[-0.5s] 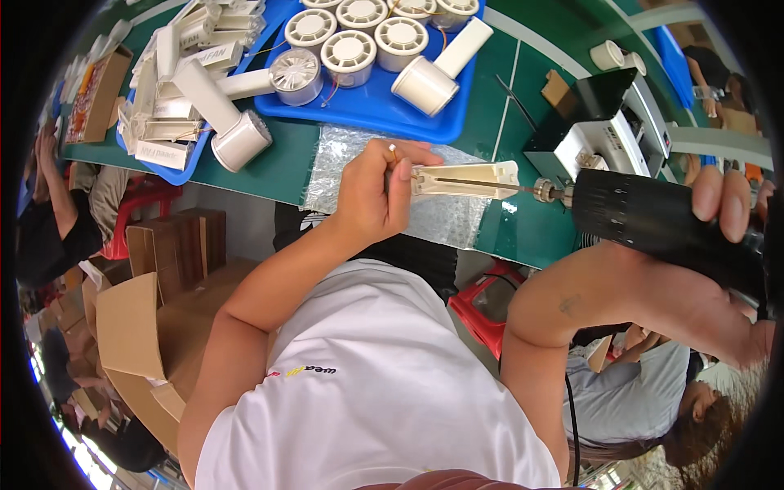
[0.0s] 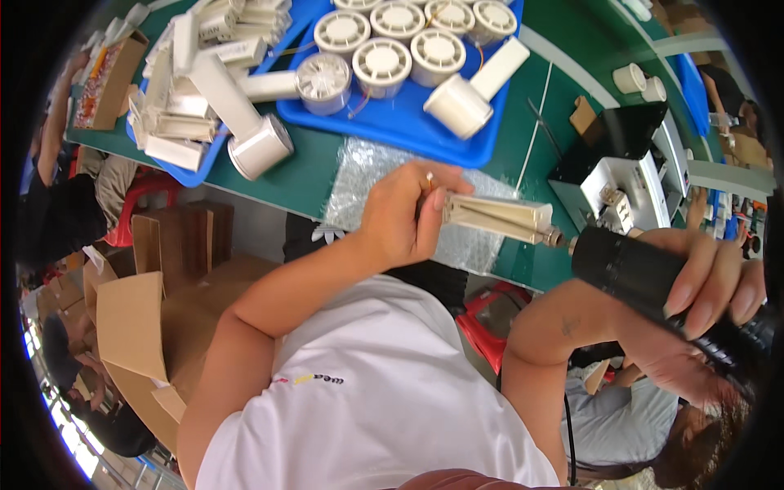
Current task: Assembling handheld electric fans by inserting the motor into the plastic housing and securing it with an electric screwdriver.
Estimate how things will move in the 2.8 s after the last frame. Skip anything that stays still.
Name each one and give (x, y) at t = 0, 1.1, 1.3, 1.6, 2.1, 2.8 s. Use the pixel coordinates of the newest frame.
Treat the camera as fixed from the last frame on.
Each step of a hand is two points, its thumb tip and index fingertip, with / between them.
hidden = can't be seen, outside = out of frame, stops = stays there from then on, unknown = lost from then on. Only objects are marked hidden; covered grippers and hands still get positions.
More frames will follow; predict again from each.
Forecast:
black electric screwdriver: (649, 279) (723, 301) (716, 330) (736, 246) (704, 313) (670, 269)
white handheld fan housing: (478, 213) outside hidden hidden hidden hidden
white handheld fan housing: (470, 94) (470, 94) (470, 94) (470, 94) (476, 141) (477, 218)
left hand: (438, 189)/(443, 184) outside (499, 45)/(488, 15) (448, 105)/(444, 82) (459, 192)/(454, 123) (464, 232)/(456, 197)
right hand: (705, 430)/(756, 314) (736, 392)/(760, 277) unknown

